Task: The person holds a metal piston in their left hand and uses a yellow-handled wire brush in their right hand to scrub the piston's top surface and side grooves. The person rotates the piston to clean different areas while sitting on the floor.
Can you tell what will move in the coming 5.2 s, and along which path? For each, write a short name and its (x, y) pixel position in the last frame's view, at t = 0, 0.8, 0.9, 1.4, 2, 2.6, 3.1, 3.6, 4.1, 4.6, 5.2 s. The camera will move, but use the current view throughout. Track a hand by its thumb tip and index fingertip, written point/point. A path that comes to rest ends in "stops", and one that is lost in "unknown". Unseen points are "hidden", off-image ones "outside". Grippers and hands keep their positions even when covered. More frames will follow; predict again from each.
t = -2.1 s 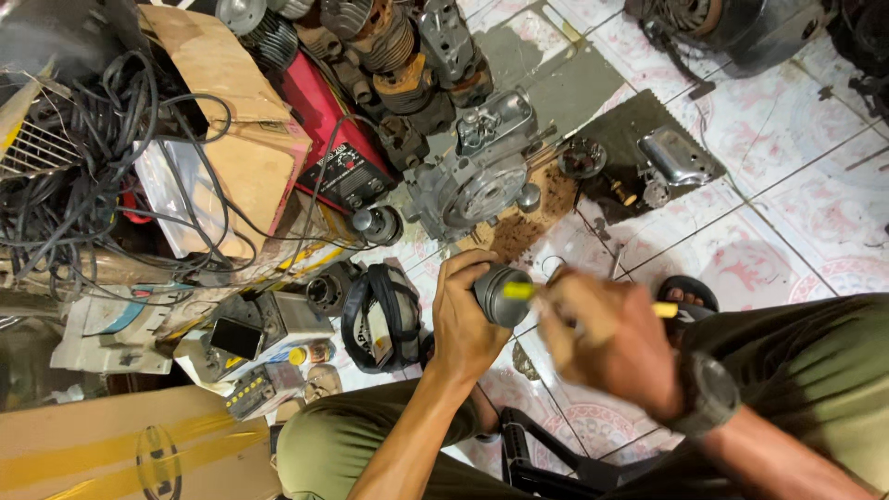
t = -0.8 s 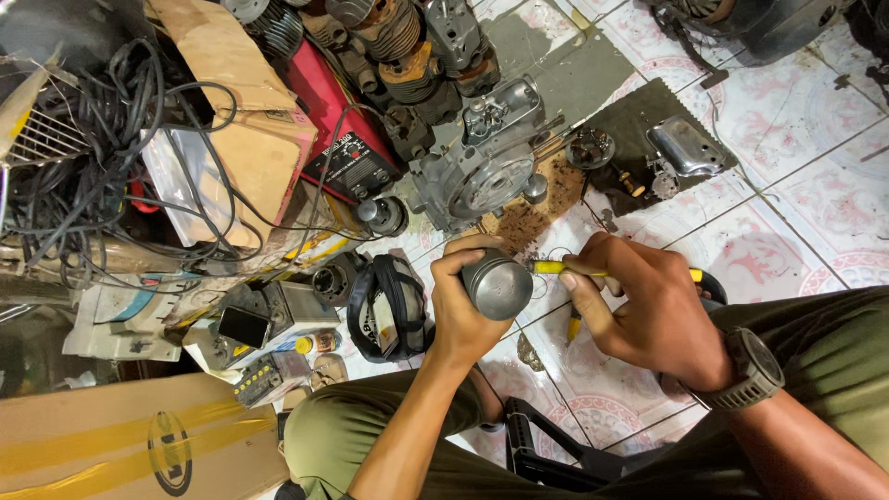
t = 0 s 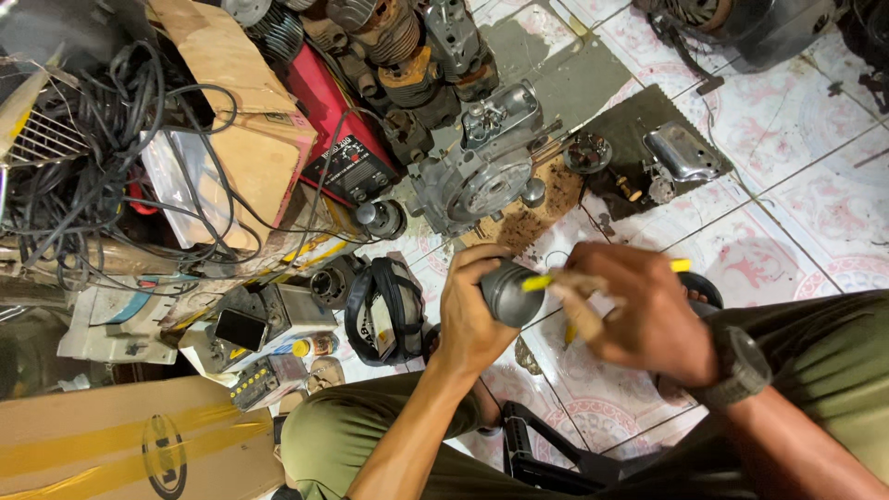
yellow-handled wire brush: (606, 274) (610, 271) (595, 278) (590, 285) (619, 261) (605, 246) (595, 262) (600, 262) (608, 257) (607, 258) (594, 273)
left hand: (524, 284)/(497, 265) (527, 283)/(497, 264) (528, 281)/(500, 266) (531, 279)/(504, 266) (539, 291)/(491, 257) (539, 290)/(511, 242) (527, 288)/(508, 257) (528, 290)/(507, 258) (521, 287)/(506, 256) (532, 287)/(509, 259) (534, 291)/(512, 261)
right hand: (557, 288)/(558, 288) (558, 290)/(554, 291) (550, 299)/(556, 303) (545, 304)/(549, 308) (573, 282)/(579, 274) (557, 281)/(557, 274) (540, 292)/(539, 286) (546, 289)/(541, 288) (553, 278)/(555, 275) (562, 282)/(552, 272) (544, 298)/(548, 293)

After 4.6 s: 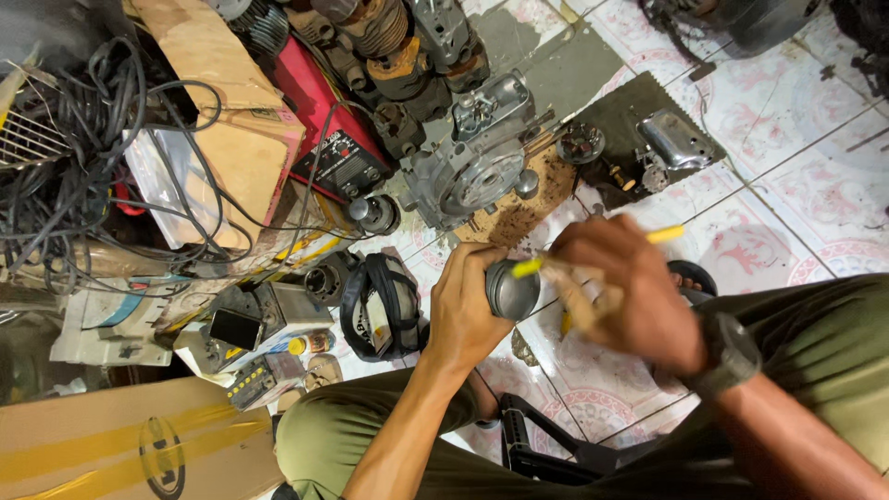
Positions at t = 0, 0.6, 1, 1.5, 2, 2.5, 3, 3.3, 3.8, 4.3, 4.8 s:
yellow-handled wire brush: (597, 251) (584, 267) (607, 240) (610, 238) (607, 242) (608, 242) (610, 240) (606, 246) (603, 249) (607, 250) (612, 237)
left hand: (524, 281)/(499, 254) (526, 286)/(503, 256) (514, 287)/(503, 258) (518, 299)/(510, 264) (526, 304)/(512, 265) (524, 306)/(515, 266) (516, 304)/(513, 266) (525, 300)/(511, 266) (522, 297)/(512, 265) (526, 296)/(511, 266) (536, 317)/(505, 249)
right hand: (553, 276)/(543, 266) (534, 293)/(538, 288) (560, 273)/(559, 264) (568, 272)/(562, 261) (565, 275)/(560, 266) (567, 276)/(558, 264) (565, 272)/(559, 261) (564, 282)/(551, 277) (555, 283)/(543, 278) (564, 281)/(551, 276) (593, 251)/(601, 239)

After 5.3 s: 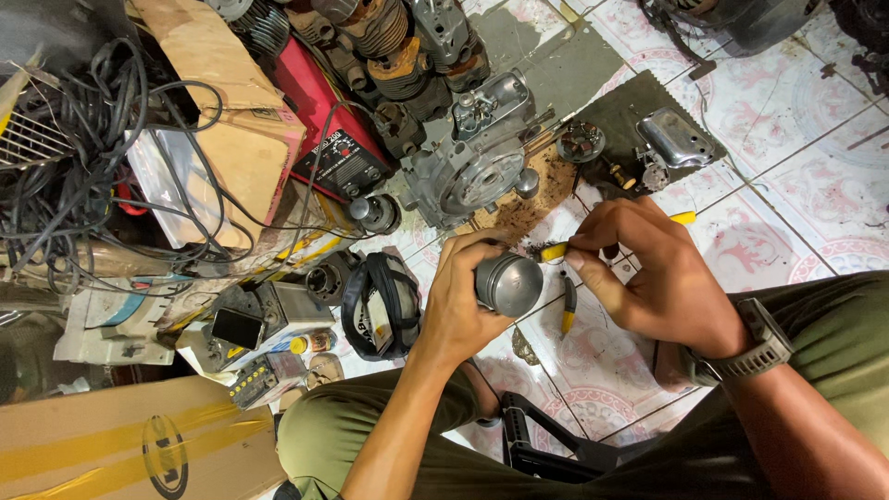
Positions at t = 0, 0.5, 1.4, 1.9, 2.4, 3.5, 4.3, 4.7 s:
silver metal piston: (508, 283) (507, 288) (508, 286) (499, 286) (505, 281) (487, 280) stops
yellow-handled wire brush: (614, 236) (599, 244) (586, 261) (622, 226) (611, 239) (615, 226) (603, 237) (599, 243)
left hand: (530, 294)/(497, 251) (524, 285)/(489, 255) (523, 280)/(491, 256) (525, 291)/(476, 250) (531, 292)/(500, 242) (524, 286)/(484, 241) (518, 299)/(488, 247) (530, 300)/(501, 253)
right hand: (571, 259)/(585, 252) (555, 268)/(574, 273) (538, 287)/(539, 297) (585, 240)/(594, 243) (571, 257)/(590, 258) (589, 242)/(601, 234) (561, 267)/(575, 260) (559, 275)/(574, 273)

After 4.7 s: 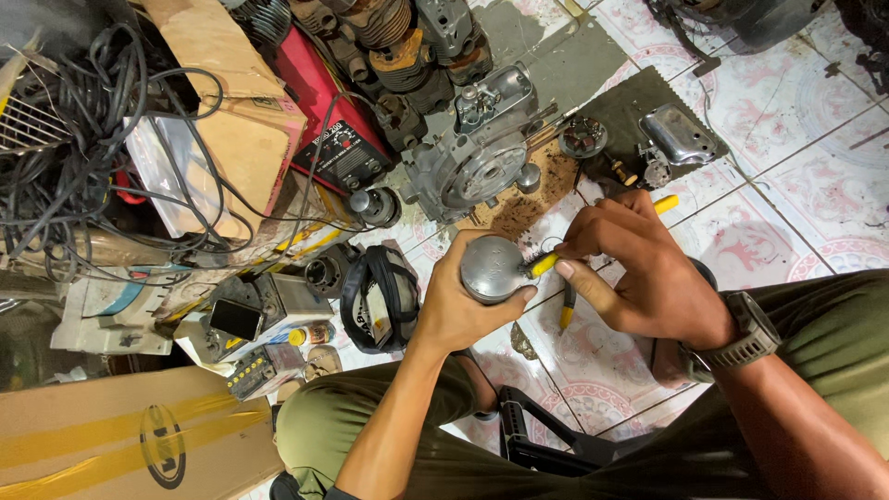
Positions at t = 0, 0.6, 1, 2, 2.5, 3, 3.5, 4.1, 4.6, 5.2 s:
yellow-handled wire brush: (603, 236) (601, 243) (597, 254) (600, 246) (588, 259) (593, 255) (594, 258) (599, 248) (585, 261) (582, 269)
left hand: (532, 293)/(503, 246) (523, 297)/(501, 250) (525, 300)/(501, 247) (514, 289)/(493, 239) (531, 291)/(493, 240) (526, 290)/(491, 239) (516, 297)/(490, 240) (508, 283)/(478, 229) (515, 283)/(481, 227) (534, 291)/(489, 232)
right hand: (562, 269)/(577, 266) (554, 284)/(559, 284) (547, 290)/(563, 290) (552, 283)/(558, 280) (543, 299)/(548, 296) (548, 290)/(548, 290) (546, 292)/(544, 295) (553, 278)/(561, 267) (538, 292)/(542, 294) (530, 298)/(542, 304)

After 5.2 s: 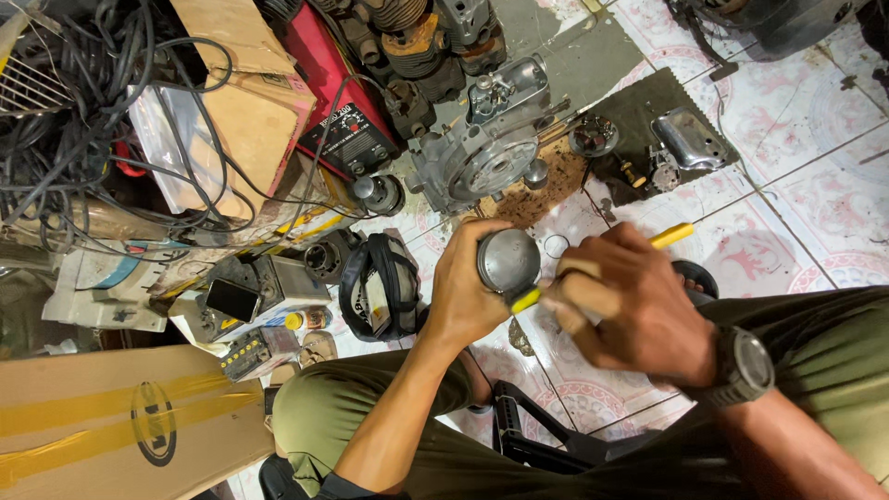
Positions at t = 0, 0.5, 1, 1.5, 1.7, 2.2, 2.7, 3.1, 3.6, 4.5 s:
silver metal piston: (508, 261) (516, 272) (516, 271) (519, 273) (523, 278) (515, 273) (521, 278) (519, 277) (526, 281) (489, 257)
left hand: (547, 288)/(505, 225) (536, 303)/(517, 240) (526, 299)/(513, 238) (532, 306)/(517, 243) (543, 308)/(522, 251) (523, 306)/(514, 243) (531, 310)/(517, 245) (528, 305)/(517, 245) (534, 316)/(521, 253) (497, 276)/(478, 217)
right hand: (548, 295)/(559, 301) (563, 306)/(581, 306) (551, 303)/(565, 291) (546, 302)/(562, 301) (562, 309)/(564, 295) (558, 308)/(571, 303) (551, 296)/(566, 305) (557, 310)/(567, 303) (555, 303)/(562, 297) (538, 300)/(557, 302)

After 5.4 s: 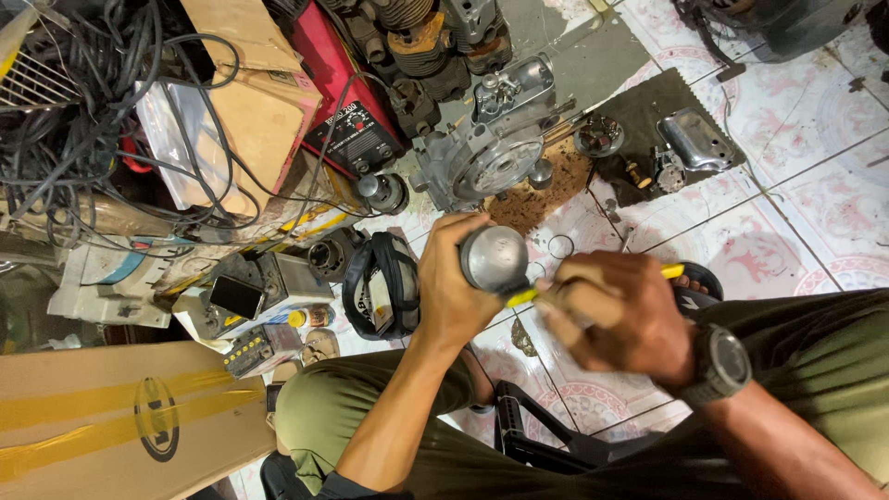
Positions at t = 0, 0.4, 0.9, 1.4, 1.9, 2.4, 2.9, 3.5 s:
left hand: (526, 268)/(482, 222) (522, 266)/(480, 220) (526, 267)/(478, 223) (506, 257)/(475, 222) (515, 263)/(477, 214) (521, 268)/(485, 223) (536, 276)/(492, 227) (518, 255)/(487, 224)
right hand: (552, 311)/(564, 312) (557, 303)/(567, 306) (550, 307)/(558, 306) (543, 311)/(552, 317) (563, 298)/(566, 293) (556, 299)/(564, 303) (558, 304)/(563, 308) (564, 266)/(567, 269)

